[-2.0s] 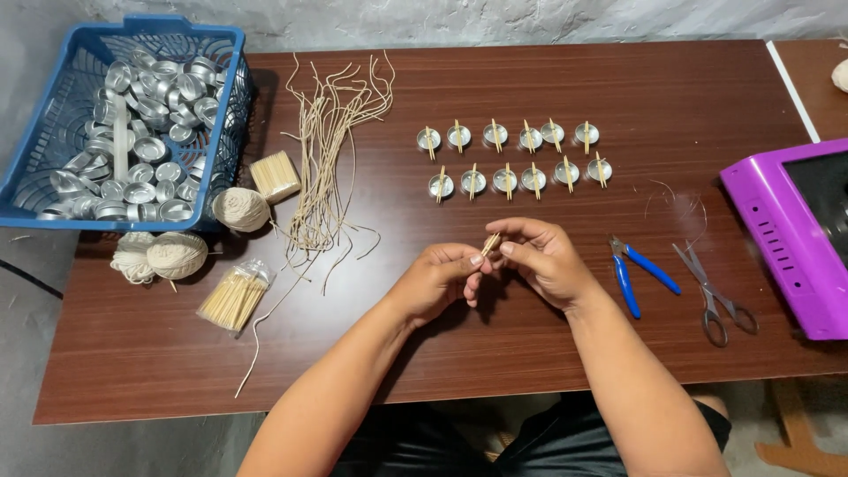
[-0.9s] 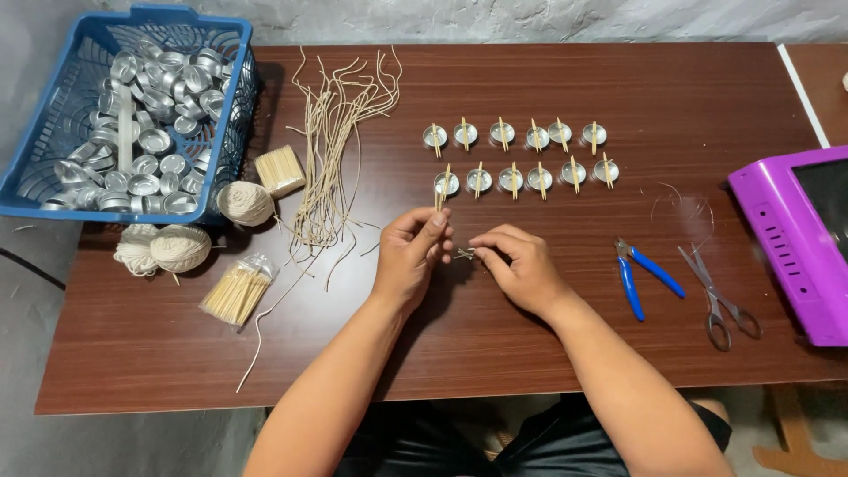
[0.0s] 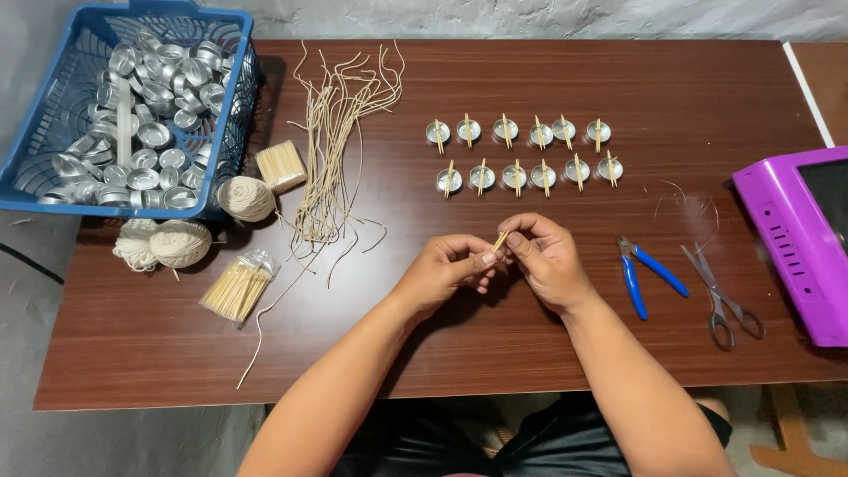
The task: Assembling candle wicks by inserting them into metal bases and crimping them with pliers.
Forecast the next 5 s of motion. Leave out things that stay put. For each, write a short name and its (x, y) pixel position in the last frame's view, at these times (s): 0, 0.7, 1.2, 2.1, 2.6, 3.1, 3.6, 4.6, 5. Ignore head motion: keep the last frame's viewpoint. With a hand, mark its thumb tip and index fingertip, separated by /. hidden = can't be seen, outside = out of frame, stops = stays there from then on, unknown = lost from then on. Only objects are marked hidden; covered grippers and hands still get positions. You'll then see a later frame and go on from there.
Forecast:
pair of wooden toothpicks with short wick: (498, 244) (500, 245) (498, 244) (497, 243) (497, 243) (497, 247) (496, 248) (499, 255) (502, 262)
left hand: (496, 256)/(501, 252) (495, 256)/(500, 255) (492, 253)/(498, 258) (488, 248)/(497, 265) (489, 252)/(496, 268) (497, 257)/(504, 270) (496, 259)/(507, 271) stops
right hand: (508, 231)/(503, 227) (508, 235)/(507, 230) (500, 245)/(508, 230) (495, 248)/(496, 227) (505, 236)/(499, 226) (500, 242)/(494, 226) (496, 243)/(498, 228) (502, 241)/(511, 225) (504, 246)/(511, 226)

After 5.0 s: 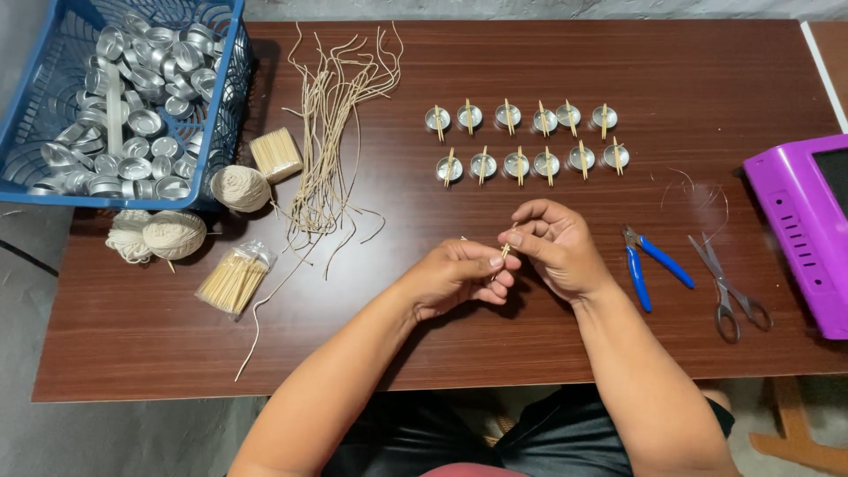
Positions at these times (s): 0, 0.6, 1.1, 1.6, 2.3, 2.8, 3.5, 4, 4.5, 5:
pair of wooden toothpicks with short wick: (505, 250) (503, 246) (502, 235) (500, 236) (504, 239) (502, 247) (502, 245) (508, 266) (510, 281) (511, 271)
left hand: (502, 261)/(515, 264) (501, 252)/(506, 259) (499, 248)/(506, 253) (496, 247)/(505, 256) (497, 248)/(503, 258) (500, 250)/(505, 260) (500, 251)/(503, 262) (506, 275)/(513, 281) (505, 294)/(521, 295) (515, 281)/(515, 286)
right hand: (507, 234)/(515, 214) (509, 236)/(513, 210) (507, 226)/(513, 217) (503, 230)/(506, 219) (507, 237)/(497, 216) (506, 234)/(497, 237) (505, 229)/(499, 238) (512, 245)/(511, 254) (513, 262)/(512, 270) (514, 254)/(513, 262)

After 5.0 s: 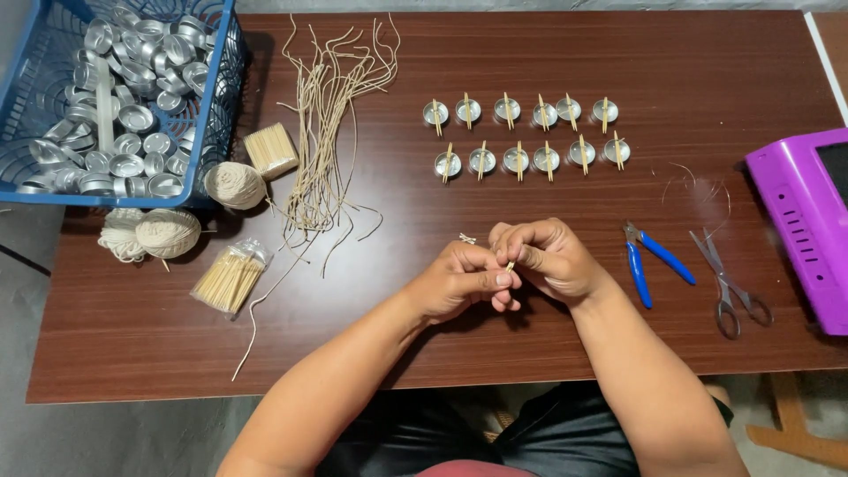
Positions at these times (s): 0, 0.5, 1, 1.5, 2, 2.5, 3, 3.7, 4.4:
pair of wooden toothpicks with short wick: (509, 268) (511, 256) (508, 250) (505, 248) (522, 263) (535, 279) (547, 284) stops
thin copper wire: (696, 189) (696, 189) (696, 189) (698, 206) (599, 299) (546, 323) (539, 319) stops
left hand: (512, 278)/(513, 282) (510, 271)/(515, 277) (504, 273)/(513, 275) (502, 271)/(511, 274) (520, 281)/(523, 281) (531, 290)/(532, 293) (534, 294)/(539, 285) (528, 291)/(548, 281) (534, 293)/(550, 284)
right hand: (512, 250)/(510, 258) (516, 245)/(507, 248) (728, 208)/(688, 184) (719, 246)/(710, 236) (618, 278)/(610, 274) (553, 285)/(553, 284) (547, 283)/(556, 289) (557, 288)/(558, 299) (557, 286)/(555, 296)

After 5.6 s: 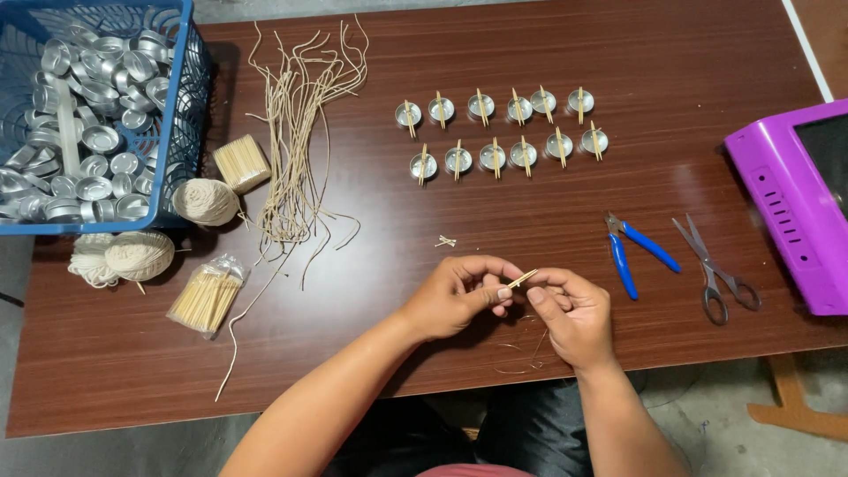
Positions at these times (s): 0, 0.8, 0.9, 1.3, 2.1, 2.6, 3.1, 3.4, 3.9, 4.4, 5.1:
pair of wooden toothpicks with short wick: (519, 281) (522, 283) (521, 282) (515, 274) (520, 286) (520, 292) (518, 306) (518, 308) (519, 317) (521, 317) (508, 278)
left hand: (512, 292)/(522, 273) (513, 296)/(520, 275) (513, 295)/(520, 275) (505, 285)/(515, 272) (506, 296)/(516, 287) (504, 299)/(512, 291) (505, 308)/(513, 303) (504, 309)/(513, 305) (505, 319)/(512, 314) (506, 319)/(509, 318) (494, 280)/(498, 277)
right hand: (518, 287)/(518, 278) (518, 288)/(517, 284) (516, 284)/(514, 283) (528, 277)/(519, 271) (524, 284)/(520, 282) (520, 285)/(515, 283) (518, 294)/(515, 292) (517, 292)/(514, 292) (516, 297)/(514, 299) (515, 301)/(519, 300) (516, 294)/(512, 297)

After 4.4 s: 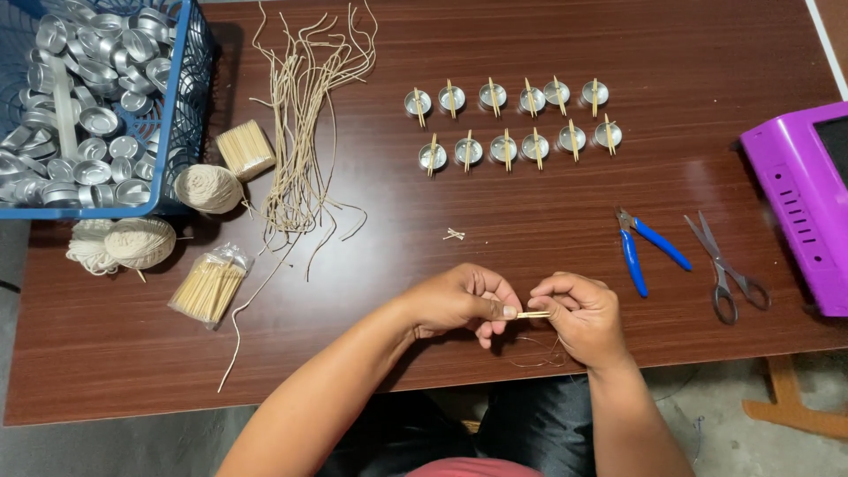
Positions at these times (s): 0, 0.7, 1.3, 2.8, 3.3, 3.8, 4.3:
pair of wooden toothpicks with short wick: (531, 314) (519, 274) (528, 298) (522, 275) (530, 298) (518, 322) (526, 279)
left hand: (516, 315)/(518, 314) (504, 276)/(508, 272) (512, 293)/(515, 293) (500, 272)/(498, 283) (514, 296)/(512, 308) (497, 313)/(498, 323) (503, 276)/(506, 286)
right hand: (527, 298)/(530, 297) (528, 290)/(524, 293) (526, 297)/(527, 297) (528, 285)/(521, 286) (524, 300)/(521, 304) (519, 302)/(514, 307) (527, 294)/(521, 294)

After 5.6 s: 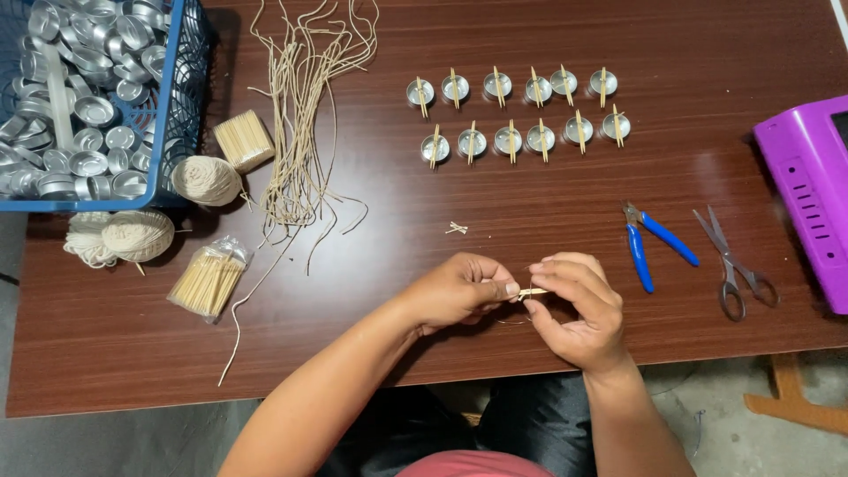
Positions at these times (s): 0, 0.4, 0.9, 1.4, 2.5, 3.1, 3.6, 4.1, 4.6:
pair of wooden toothpicks with short wick: (530, 291) (530, 296) (534, 301) (541, 293) (526, 256) (519, 250) (523, 258) stops
thin copper wire: (519, 319) (521, 325) (537, 335) (530, 335) (573, 319) stops
blue-handled cutting pliers: (645, 232) (645, 232) (645, 232) (645, 232) (645, 232) (644, 232) (630, 345) (531, 312) (534, 308)
left hand: (518, 289)/(512, 301) (517, 293)/(515, 300) (526, 300)/(521, 303) (520, 291)/(518, 299) (509, 264)/(508, 275) (503, 258)/(502, 271) (506, 264)/(504, 278) stops
right hand: (523, 296)/(532, 279) (526, 296)/(531, 290) (534, 302)/(541, 304) (539, 292)/(534, 285) (670, 252)/(668, 240) (635, 271)/(650, 255) (668, 364)/(651, 393) (562, 347)/(546, 360) (562, 341)/(548, 353)

